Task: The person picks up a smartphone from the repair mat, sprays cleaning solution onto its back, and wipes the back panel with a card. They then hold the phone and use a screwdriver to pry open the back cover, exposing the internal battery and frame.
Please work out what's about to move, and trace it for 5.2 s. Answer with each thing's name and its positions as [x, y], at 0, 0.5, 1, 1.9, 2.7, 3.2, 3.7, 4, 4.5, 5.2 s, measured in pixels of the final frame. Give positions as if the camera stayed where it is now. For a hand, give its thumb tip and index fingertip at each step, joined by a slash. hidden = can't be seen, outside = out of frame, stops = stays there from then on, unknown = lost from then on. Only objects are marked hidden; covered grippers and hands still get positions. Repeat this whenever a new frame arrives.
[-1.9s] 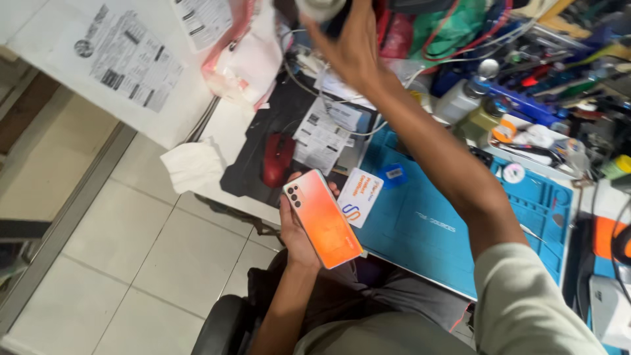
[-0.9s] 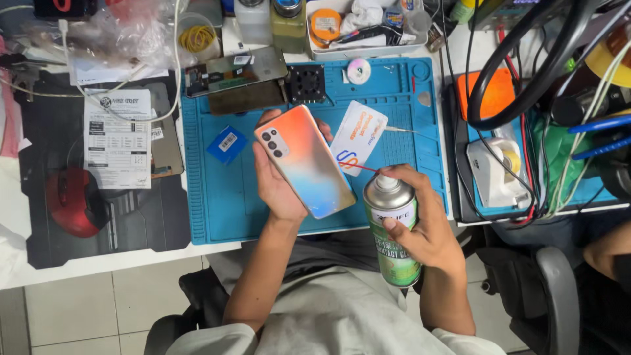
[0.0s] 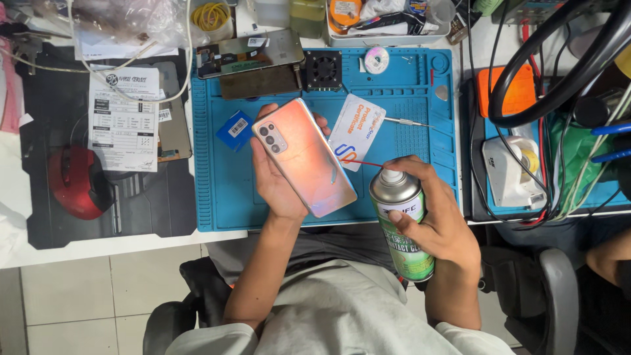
iridescent orange smartphone: [305, 158] [287, 162] [293, 168] [300, 185] [314, 188] [318, 195] [309, 185] [308, 189] [308, 191] [285, 184]
white product certificate card: [356, 132] [329, 133] [347, 148] [365, 196] [375, 210] [381, 221] [380, 202] [374, 212] [373, 215] [381, 226]
green contact cleaner spray can: [403, 224] [448, 136] [454, 161] stops
left hand: [250, 139]/[279, 107] [244, 142]/[278, 114] [245, 149]/[295, 125] [252, 154]/[320, 153] [269, 153]/[334, 153] [272, 162]/[341, 169] [256, 160]/[330, 163] [257, 163]/[326, 163] [256, 167]/[328, 167] [226, 173]/[288, 155]
right hand: [392, 214]/[397, 165] [443, 147]/[540, 92] [458, 226]/[499, 204] [343, 200]/[343, 201] [351, 220]/[354, 220] [357, 230]/[361, 234] [354, 203]/[354, 210] [350, 214]/[353, 224] [350, 214]/[346, 221] [360, 222]/[349, 224]

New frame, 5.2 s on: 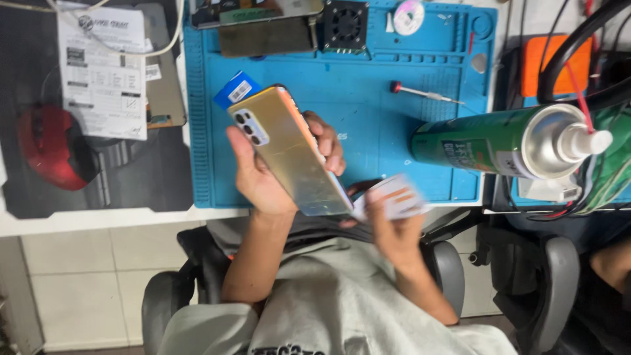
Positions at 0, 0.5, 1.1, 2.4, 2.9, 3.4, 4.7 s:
iridescent orange smartphone: [291, 151] [297, 151] [295, 151] [302, 151] [311, 173] [321, 186] [308, 172]
white product certificate card: [390, 199] [401, 191] [395, 187] [390, 179] [383, 165] [384, 176] [352, 119]
left hand: [225, 134]/[296, 118] [232, 135]/[319, 133] [232, 136]/[314, 136] [320, 145]/[311, 111] [334, 156]/[286, 119] [279, 148]/[316, 139] [306, 132]/[300, 112]
right hand: [368, 194]/[356, 196] [377, 182]/[370, 183] [368, 184]/[364, 187] [371, 170]/[363, 180] [357, 175]/[358, 172] [356, 174]/[353, 177] [475, 209]/[562, 213]

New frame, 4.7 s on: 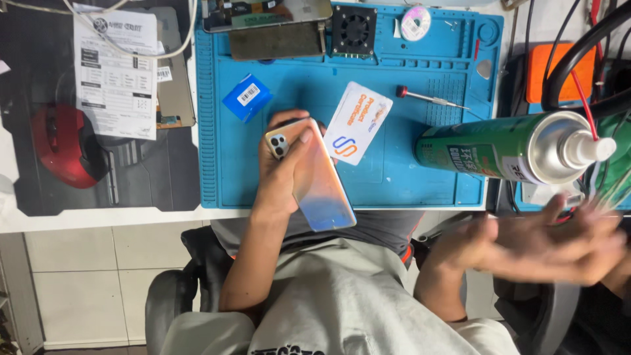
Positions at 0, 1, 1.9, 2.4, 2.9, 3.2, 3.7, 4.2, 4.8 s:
iridescent orange smartphone: [312, 175] [321, 166] [315, 168] [325, 217] [326, 255] [327, 257] [329, 264] [334, 264] [344, 260]
white product certificate card: [357, 122] [369, 108] [356, 110] [377, 176] [376, 226] [376, 234] [380, 248] [388, 243] [412, 217]
green contact cleaner spray can: [507, 147] [415, 197] [520, 127] [498, 119] stops
left hand: [311, 135]/[305, 115] [319, 124]/[318, 101] [301, 123]/[311, 103] [285, 160]/[329, 163] [311, 205]/[334, 207] [314, 209]/[337, 211] [319, 220]/[344, 222] [329, 217]/[353, 221] [341, 212]/[364, 220]
right hand: [478, 214]/[566, 219] [385, 200]/[395, 135] [492, 127]/outside [437, 213]/[447, 197] [352, 221]/[352, 236] [354, 222]/[353, 235] [356, 227]/[358, 242] [365, 219]/[367, 235] [390, 207]/[384, 212]

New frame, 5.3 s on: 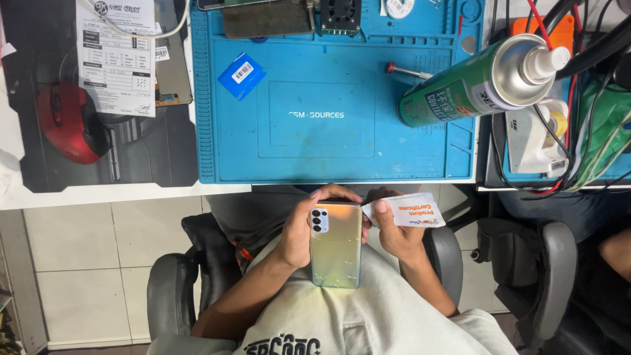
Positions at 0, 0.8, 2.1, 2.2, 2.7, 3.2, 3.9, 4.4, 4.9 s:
iridescent orange smartphone: [336, 245] [348, 248] [312, 158] [310, 136] [322, 122] [325, 137] [330, 141] [329, 141] [334, 138]
white product certificate card: [404, 211] [403, 210] [396, 189] [386, 178] [360, 149] [396, 166] [381, 166] [372, 196] [405, 161]
left hand: [314, 193]/[356, 201] [322, 195]/[375, 213] [242, 102]/[303, 91] [245, 87]/[289, 64] [339, 154]/[343, 132] [342, 175]/[342, 158] [365, 188]/[355, 168] [373, 196]/[357, 169] [371, 180]/[358, 172]
right hand: [380, 203]/[375, 212] [368, 207]/[384, 211] [356, 202]/[363, 185] [354, 187]/[356, 170] [352, 160]/[357, 149] [376, 173]/[376, 166] [374, 178]/[385, 173] [396, 210]/[377, 182] [388, 172]/[385, 172]

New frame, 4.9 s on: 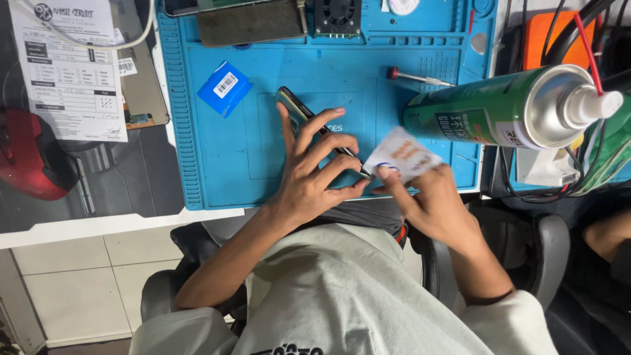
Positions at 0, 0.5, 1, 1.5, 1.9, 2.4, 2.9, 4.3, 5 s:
iridescent orange smartphone: [324, 134] [322, 141] [314, 158] [306, 165] [309, 161] [308, 156] [308, 145] [321, 137] [321, 122]
white product certificate card: [401, 158] [402, 185] [400, 222] [384, 242] [387, 217] [366, 230] [372, 210] [368, 150] [344, 120]
left hand: [365, 178]/[352, 172] [361, 183]/[350, 181] [355, 202]/[348, 198] [348, 212]/[342, 210] [349, 206]/[337, 203] [347, 202]/[330, 199] [333, 186]/[332, 180] [343, 165]/[315, 141] [361, 133]/[320, 111]
right hand: [383, 171]/[380, 169] [382, 182]/[382, 173] [377, 204]/[383, 199] [364, 222]/[372, 207] [369, 216]/[375, 201] [353, 215]/[361, 200] [354, 194]/[363, 191] [369, 161]/[368, 143] [367, 142]/[376, 126]

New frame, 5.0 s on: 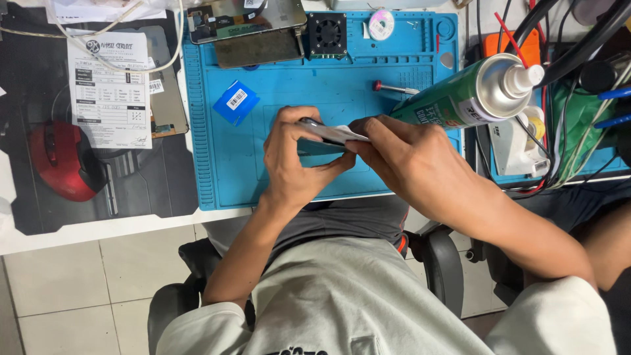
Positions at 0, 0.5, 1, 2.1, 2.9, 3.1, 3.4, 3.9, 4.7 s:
iridescent orange smartphone: [317, 138] [316, 134] [313, 126] [308, 143] [311, 139] [311, 139] [311, 140] [302, 137] [331, 164]
white product certificate card: [337, 133] [336, 164] [327, 142] [338, 97] [338, 97] [338, 98] [337, 98] [326, 90] [346, 155]
green contact cleaner spray can: [461, 96] [461, 96] [461, 96] [461, 96] [417, 152] [415, 152] [414, 153] [476, 82] [462, 93]
left hand: [354, 148]/[317, 128] [349, 144]/[309, 138] [348, 138]/[308, 130] [344, 148]/[310, 124] [338, 146]/[306, 121] [338, 147]/[307, 123] [338, 148]/[306, 122] [333, 141]/[296, 122] [360, 171]/[327, 161]
right hand: [359, 152]/[365, 137] [386, 167]/[357, 144] [347, 142]/[348, 121] [433, 122]/[553, 111] [393, 179]/[387, 121] [391, 179]/[385, 120] [392, 180]/[383, 121] [440, 104]/[540, 43] [364, 175]/[374, 155]

